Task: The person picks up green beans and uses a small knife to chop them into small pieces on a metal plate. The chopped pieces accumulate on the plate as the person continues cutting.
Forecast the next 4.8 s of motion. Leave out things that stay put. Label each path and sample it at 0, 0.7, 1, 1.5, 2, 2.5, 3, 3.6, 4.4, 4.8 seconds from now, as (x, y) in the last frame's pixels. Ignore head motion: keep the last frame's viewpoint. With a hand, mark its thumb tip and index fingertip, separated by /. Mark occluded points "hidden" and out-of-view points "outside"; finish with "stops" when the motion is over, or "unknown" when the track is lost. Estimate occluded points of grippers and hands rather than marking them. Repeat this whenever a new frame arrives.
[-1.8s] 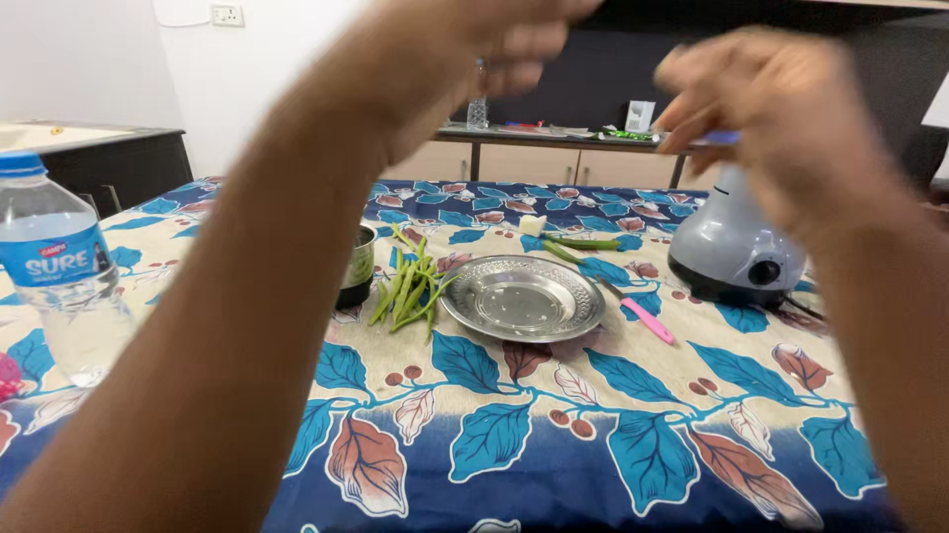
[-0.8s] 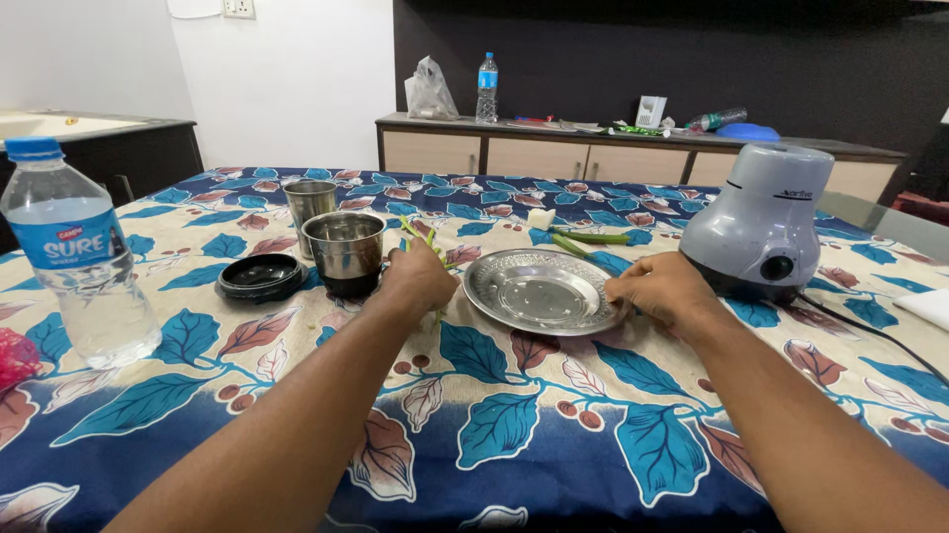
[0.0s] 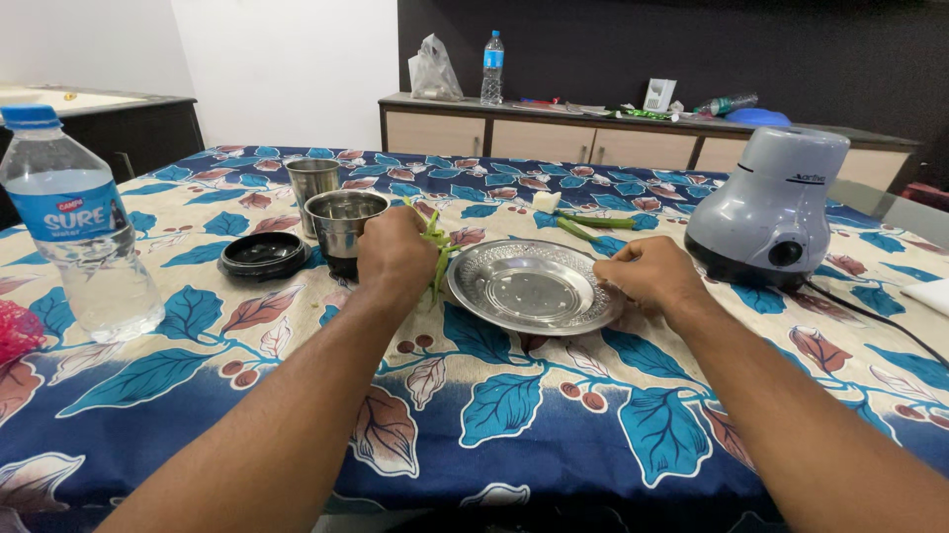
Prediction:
green bean: hidden (430, 222) (429, 204) (436, 175) (496, 219) (521, 274) (527, 287) stops
grey mixer grinder base: (767, 207) (767, 207) (767, 207) (767, 207) (767, 207) (767, 207) (767, 207) (704, 179) (691, 190) (700, 211)
left hand: (422, 241)/(421, 226) (425, 231)/(419, 221) (435, 209)/(428, 185) (424, 163)/(406, 149) (488, 214)/(480, 199) (485, 248)/(490, 241) (464, 246)/(464, 240) (652, 211)/(629, 188) (632, 260)/(616, 244) (590, 235)/(590, 222)
right hand: (599, 271)/(609, 278) (592, 275)/(605, 273) (595, 272)/(606, 268) (596, 256)/(604, 257) (563, 259)/(563, 240) (562, 288)/(557, 275) (697, 195)/(716, 184) (685, 160)/(744, 135) (676, 170)/(725, 139) (696, 187)/(781, 146)

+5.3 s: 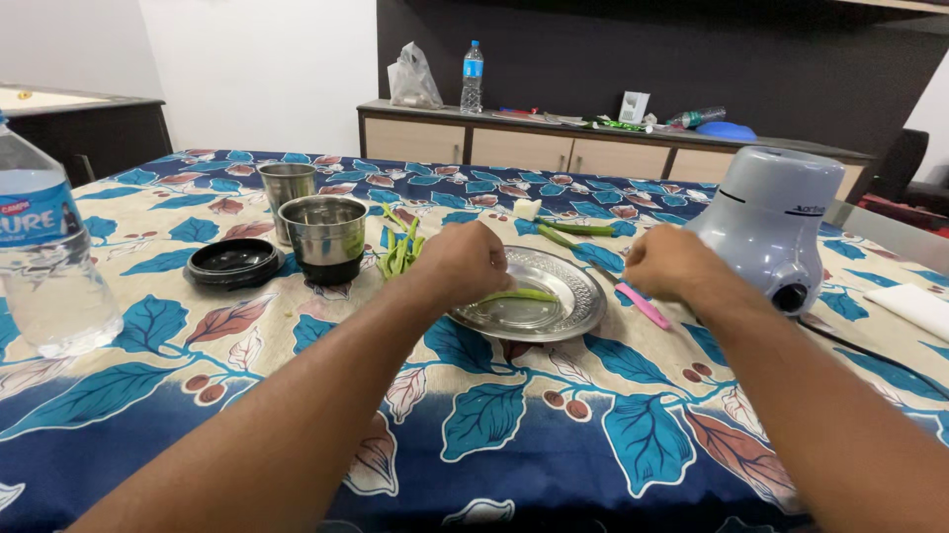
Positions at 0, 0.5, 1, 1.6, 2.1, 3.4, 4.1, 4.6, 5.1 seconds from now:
green bean: (516, 295) (516, 295) (516, 295) (542, 299) (543, 294) (553, 301) stops
small knife with pink handle: (630, 295) (618, 272) (595, 257) (610, 273) (602, 281) (572, 309) (588, 307) (585, 312) (591, 304)
round metal plate: (526, 295) (526, 295) (526, 295) (551, 304) stops
left hand: (507, 288)/(496, 275) (493, 288)/(501, 289) (482, 251)/(489, 242) (523, 309)/(513, 299) (533, 287)/(537, 283) (533, 290)/(532, 291) stops
right hand: (625, 276)/(630, 266) (626, 283)/(637, 270) (591, 286)/(605, 274) (596, 289)/(617, 283) (610, 282)/(620, 296) (591, 341)/(595, 341) (603, 312)/(603, 322) (597, 320)/(603, 333) (608, 309)/(609, 317)

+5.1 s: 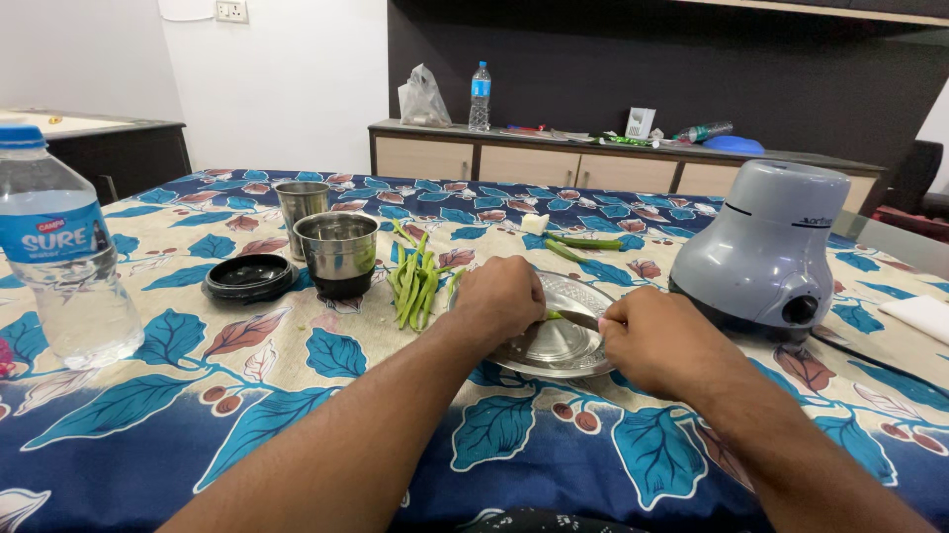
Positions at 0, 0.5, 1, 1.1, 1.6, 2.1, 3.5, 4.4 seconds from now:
small knife with pink handle: (589, 321) (583, 329) (611, 326) (625, 314) (576, 321) (551, 320) (578, 322) (590, 332)
right hand: (606, 326)/(607, 334) (596, 331)/(607, 354) (623, 325)/(625, 336) (643, 315)/(642, 330) (587, 328)/(583, 323) (570, 345)/(572, 347) (595, 331)/(592, 341) (608, 341)/(611, 358)

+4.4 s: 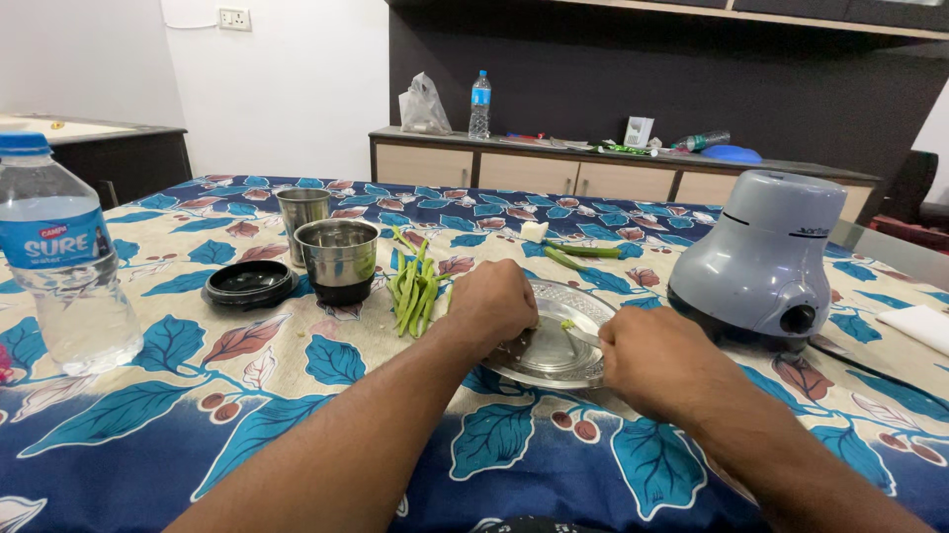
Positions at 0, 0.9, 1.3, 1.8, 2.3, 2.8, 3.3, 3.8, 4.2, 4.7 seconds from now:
small knife with pink handle: (590, 339) (572, 329) (554, 326) (563, 328) (554, 328) (553, 329) (583, 342) (610, 339) (603, 328) (581, 333)
right hand: (609, 348)/(611, 365) (582, 338)/(589, 330) (571, 337)/(572, 332) (576, 338)/(583, 337) (570, 352)/(569, 334) (568, 348)/(569, 340) (609, 358)/(611, 356) (614, 344)/(627, 342) (607, 333)/(617, 329) (589, 342)/(594, 344)

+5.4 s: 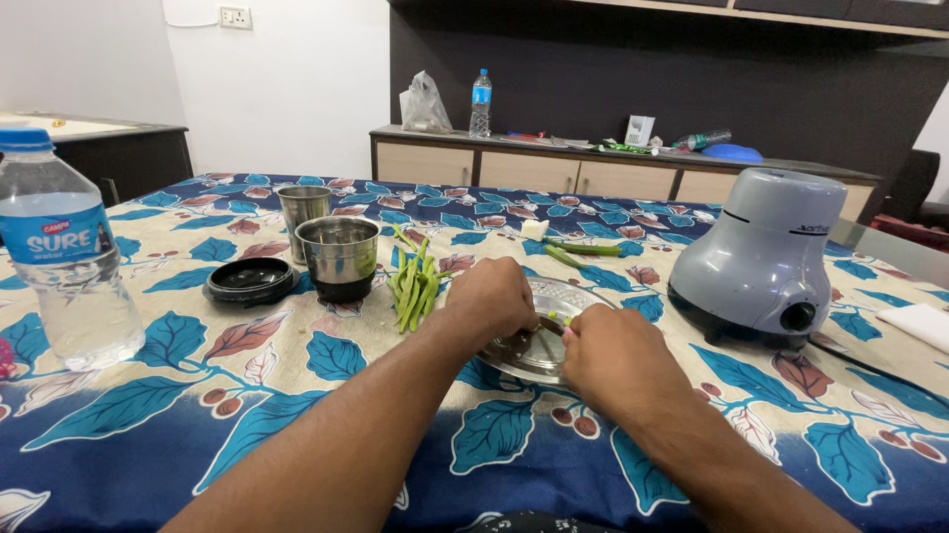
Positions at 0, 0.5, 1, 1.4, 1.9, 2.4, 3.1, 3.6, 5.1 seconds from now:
green bean: hidden hidden hidden (536, 325) (538, 328) (538, 323) (520, 328) stops
small knife with pink handle: (556, 327) (552, 330) (555, 333) (581, 338) (565, 329) (552, 329) (615, 325) (562, 324) (572, 344)
right hand: (567, 336)/(579, 350) (566, 365)/(579, 358) (571, 365)/(585, 360) (600, 348)/(601, 353) (579, 337)/(586, 355) (558, 343)/(577, 355) (627, 337)/(631, 352) (568, 332)/(582, 347) (582, 356)/(598, 370)

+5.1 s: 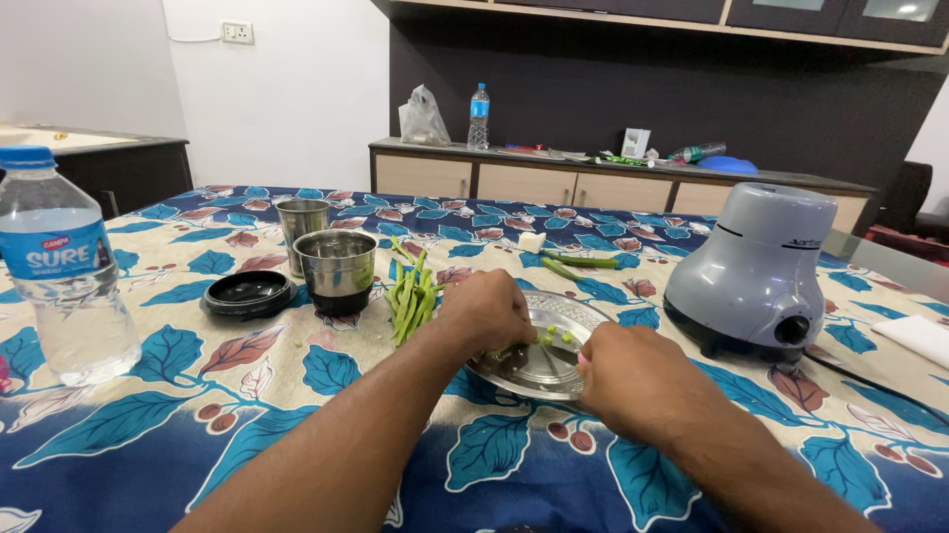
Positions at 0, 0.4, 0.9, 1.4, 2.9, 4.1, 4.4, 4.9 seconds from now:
small knife with pink handle: (571, 357) (572, 349) (560, 348) (569, 355) (554, 343) (553, 341) (548, 340) (543, 348)
right hand: (581, 370)/(597, 383) (583, 356)/(593, 375) (567, 358)/(585, 373) (581, 364)/(599, 378) (564, 360)/(573, 368) (562, 350)/(576, 367) (555, 349)/(573, 369) (565, 384)/(575, 379)

